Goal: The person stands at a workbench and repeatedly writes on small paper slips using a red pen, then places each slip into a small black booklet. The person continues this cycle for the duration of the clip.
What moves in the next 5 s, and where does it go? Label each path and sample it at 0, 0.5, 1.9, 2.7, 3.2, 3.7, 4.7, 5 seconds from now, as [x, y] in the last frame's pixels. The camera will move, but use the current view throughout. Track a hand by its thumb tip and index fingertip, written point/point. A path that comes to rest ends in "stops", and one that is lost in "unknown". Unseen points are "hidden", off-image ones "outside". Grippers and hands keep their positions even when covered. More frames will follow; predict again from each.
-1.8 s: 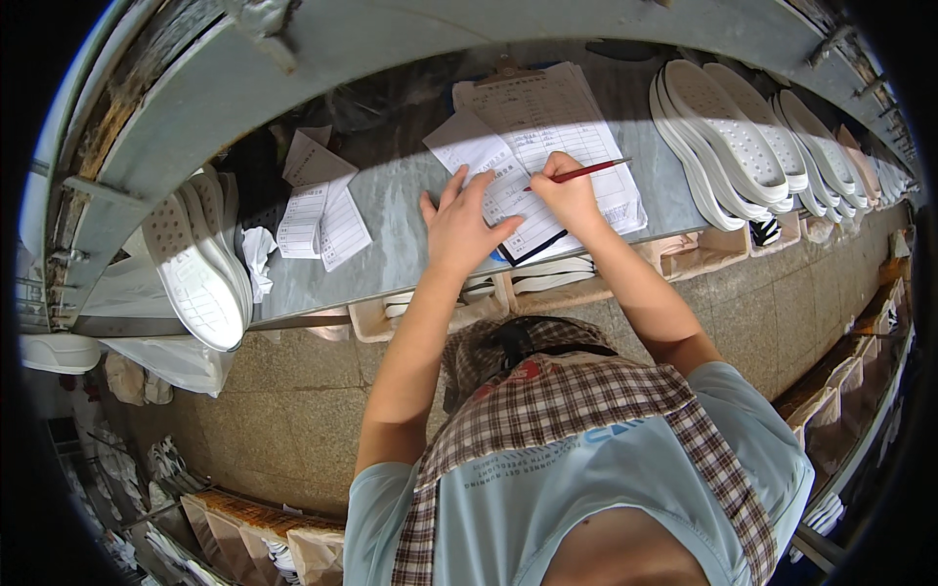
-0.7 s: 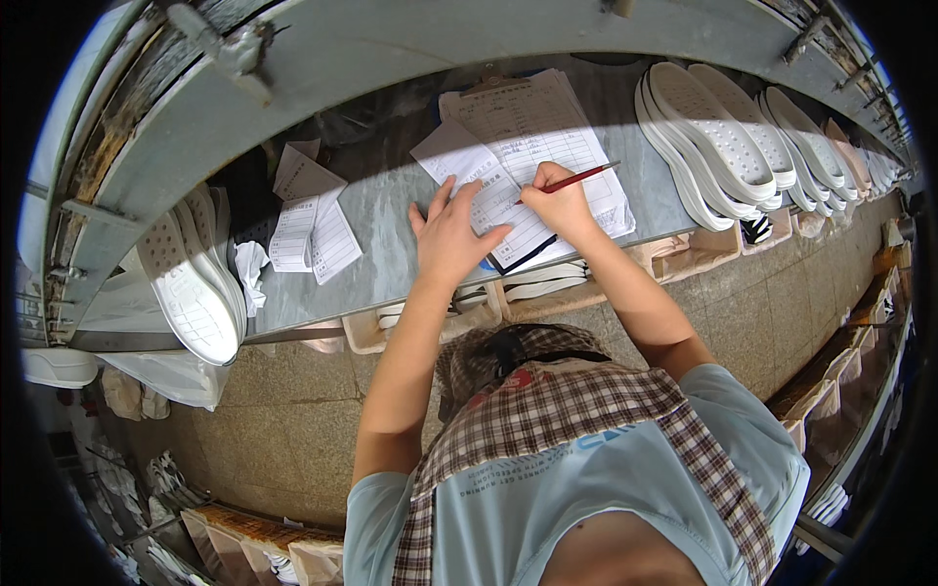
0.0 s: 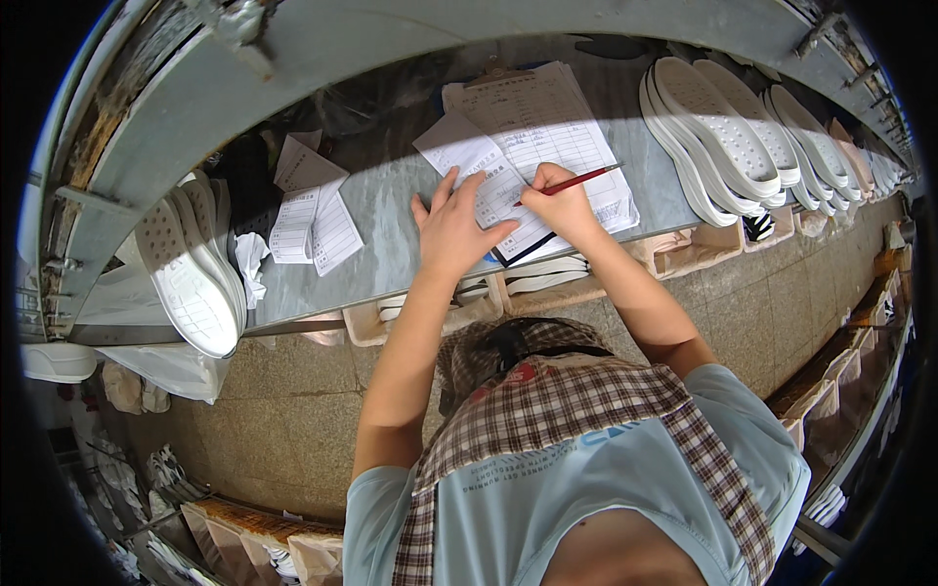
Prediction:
red pen: [569, 183] [595, 173] [589, 206] [607, 228] [579, 243] [580, 232] [669, 191] [675, 199]
black carbon paper sheet: [523, 252] [523, 252] [523, 252] [523, 252] [530, 248] [496, 219] [561, 148] [576, 156]
left hand: [515, 228]/[479, 178] [505, 220]/[480, 178] [504, 217]/[478, 176] [501, 221]/[481, 183] [457, 208]/[448, 185] [472, 240]/[468, 234] [489, 226]/[484, 225] [461, 186]/[467, 186]
right hand: [523, 193]/[541, 198] [544, 181]/[562, 191] [540, 216]/[557, 220] [558, 211]/[560, 202] [551, 246]/[545, 220] [542, 212]/[545, 202] [621, 153]/[621, 148] [635, 163]/[636, 159]

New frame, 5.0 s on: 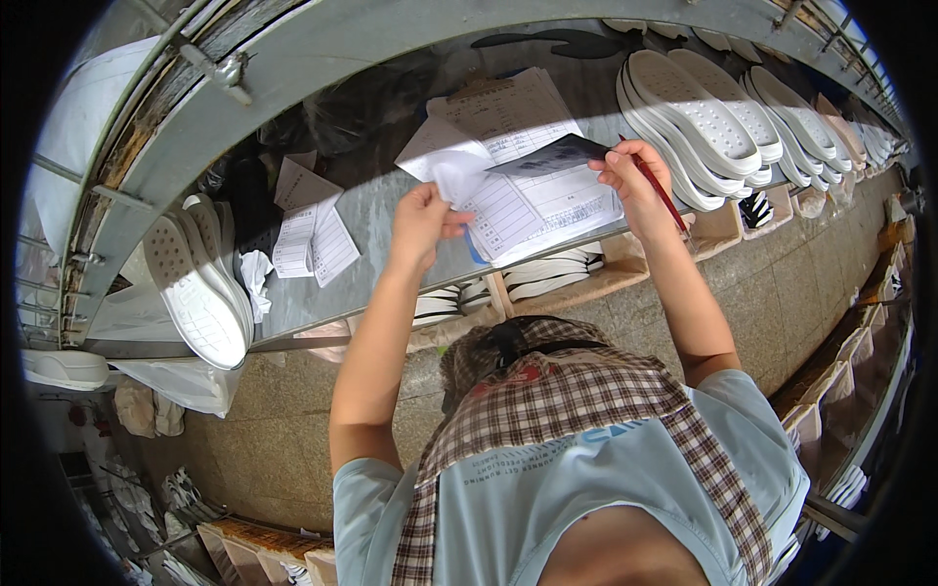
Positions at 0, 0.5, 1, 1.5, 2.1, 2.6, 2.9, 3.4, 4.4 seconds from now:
red pen: [655, 186] [661, 196] [689, 225] [586, 236] [589, 169] [538, 168] [540, 167] [543, 168] [548, 176]
black carbon paper sheet: [554, 155] [560, 165] [583, 186] [494, 213] [513, 249] stops
left hand: [449, 194]/[455, 193] [486, 238]/[482, 224] [474, 219]/[477, 221] [451, 185]/[453, 176] [484, 215]/[473, 197] [491, 218]/[474, 196] stops
right hand: [612, 156]/[613, 151] [620, 167]/[620, 162] [647, 194]/[646, 185] [542, 223]/[543, 213] [540, 149]/[540, 165] [497, 182]/[512, 185] [500, 182]/[515, 184] [501, 181]/[518, 184] [507, 188]/[521, 191]

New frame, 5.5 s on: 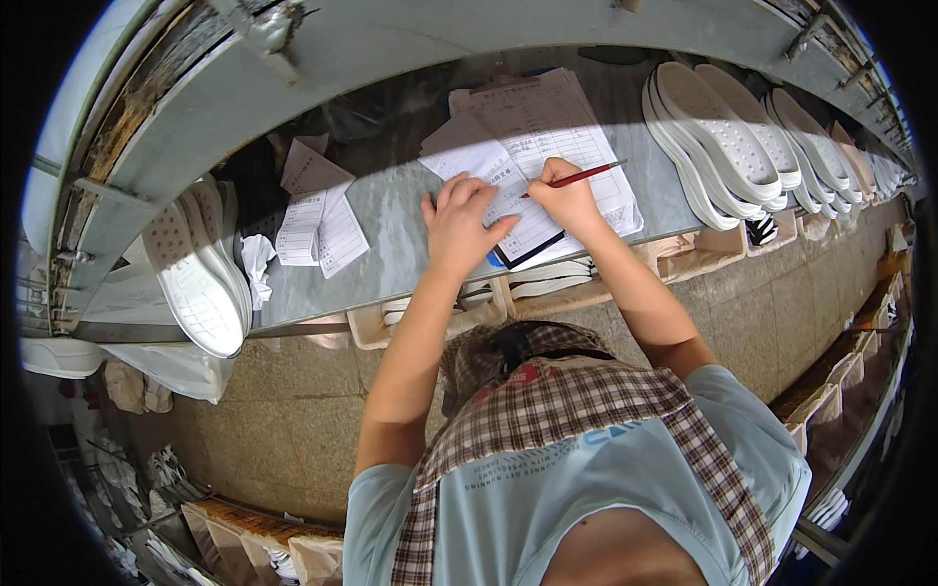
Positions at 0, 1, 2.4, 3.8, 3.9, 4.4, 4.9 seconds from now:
red pen: [575, 177] [588, 175] [588, 204] [596, 213] [605, 208] [589, 246] [605, 189]
black carbon paper sheet: [529, 253] [529, 253] [529, 253] [529, 253] [529, 253] [530, 253] [510, 169]
left hand: [511, 222]/[492, 196] [515, 228]/[491, 195] [509, 224]/[491, 195] [511, 223]/[492, 195] [509, 220]/[493, 195] [475, 202]/[476, 191] [501, 241]/[496, 226]
right hand: [530, 187]/[546, 191] [536, 186]/[550, 191] [537, 214]/[555, 217] [550, 216]/[567, 223] [556, 211]/[570, 218] [560, 242]/[554, 222] [554, 172]/[550, 174]

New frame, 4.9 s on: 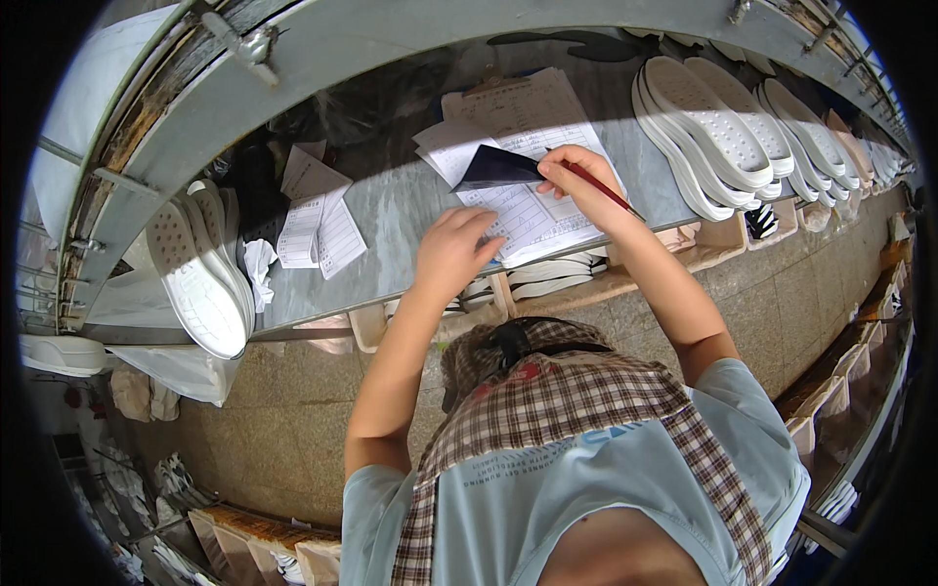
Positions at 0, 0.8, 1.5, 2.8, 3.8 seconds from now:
red pen: [595, 183] [666, 187] [697, 213] [585, 228] [551, 163]
black carbon paper sheet: [501, 167] [568, 144] [612, 160] [511, 221] [525, 248]
left hand: [495, 238]/[490, 224] [466, 193]/[466, 194] [483, 230]/[484, 219] [479, 208]/[479, 199] [499, 217]/[481, 194]
right hand: [545, 169]/[541, 171] [624, 151]/[618, 150] [662, 176]/[656, 172] [546, 213]/[543, 202] [508, 179]/[523, 182]

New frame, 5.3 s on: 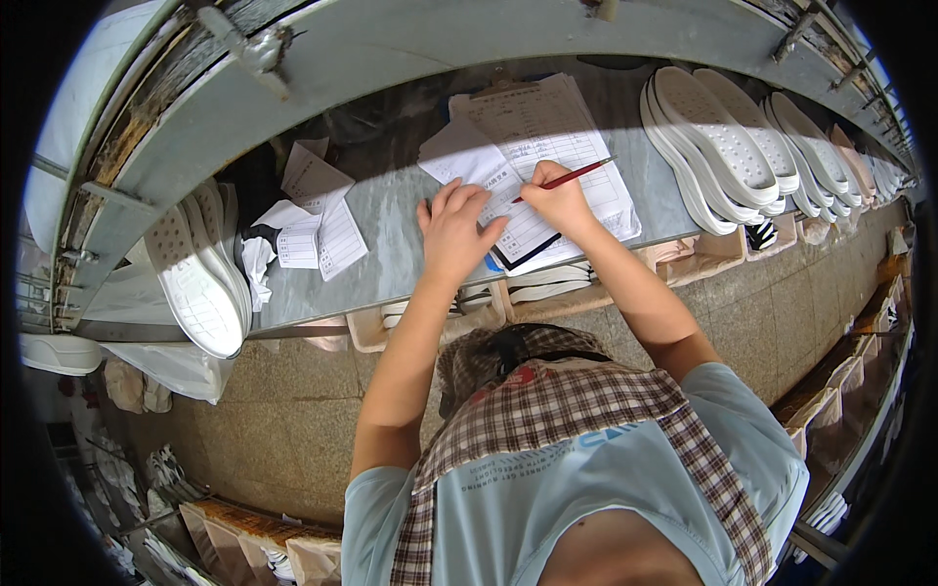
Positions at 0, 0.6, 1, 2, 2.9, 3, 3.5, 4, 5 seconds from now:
red pen: [564, 179] [567, 179] [577, 169] [576, 178] [572, 189] [574, 187] [594, 189] [587, 204] [595, 211]
right hand: [521, 189]/[537, 194] [525, 189]/[539, 193] [530, 184]/[545, 189] [531, 187]/[548, 192] [526, 199]/[543, 203] [528, 200]/[545, 202] [546, 197]/[561, 202] [538, 215]/[554, 216] [550, 219]/[565, 223]

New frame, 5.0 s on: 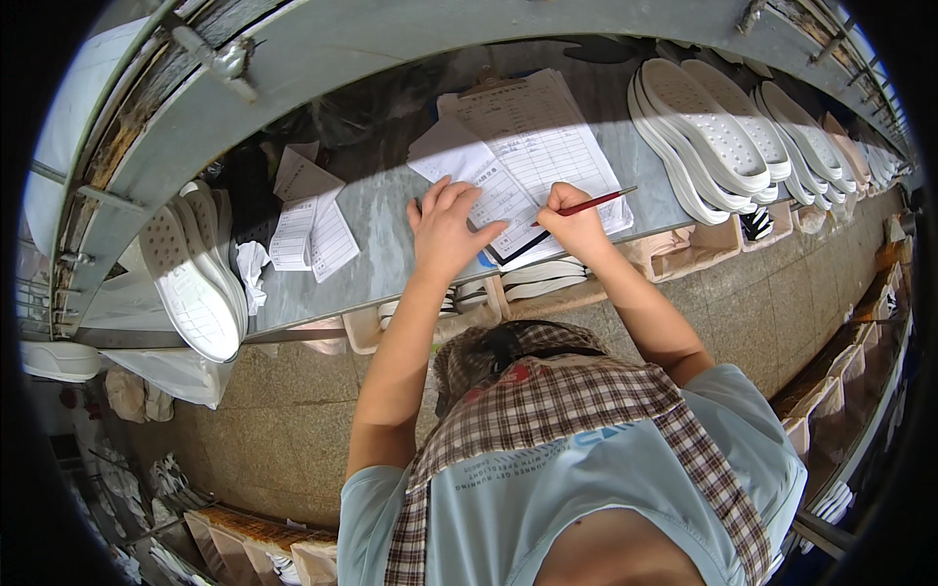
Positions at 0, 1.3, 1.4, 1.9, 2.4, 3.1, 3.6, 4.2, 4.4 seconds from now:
red pen: [585, 205] [592, 211] [594, 193] [637, 170] [671, 189] [697, 229] [674, 249] [593, 224] [582, 217]
black carbon paper sheet: [519, 252] [492, 213] [497, 190] [520, 142] [571, 151] [596, 186] [569, 208] [496, 213] [491, 205]
right hand: [540, 214]/[555, 217] [541, 206]/[540, 207] [542, 188]/[540, 189] [583, 134]/[577, 129] [632, 156]/[628, 151] [658, 197]/[654, 189] [626, 228]/[625, 222] [547, 221]/[545, 213] [537, 214]/[534, 204]

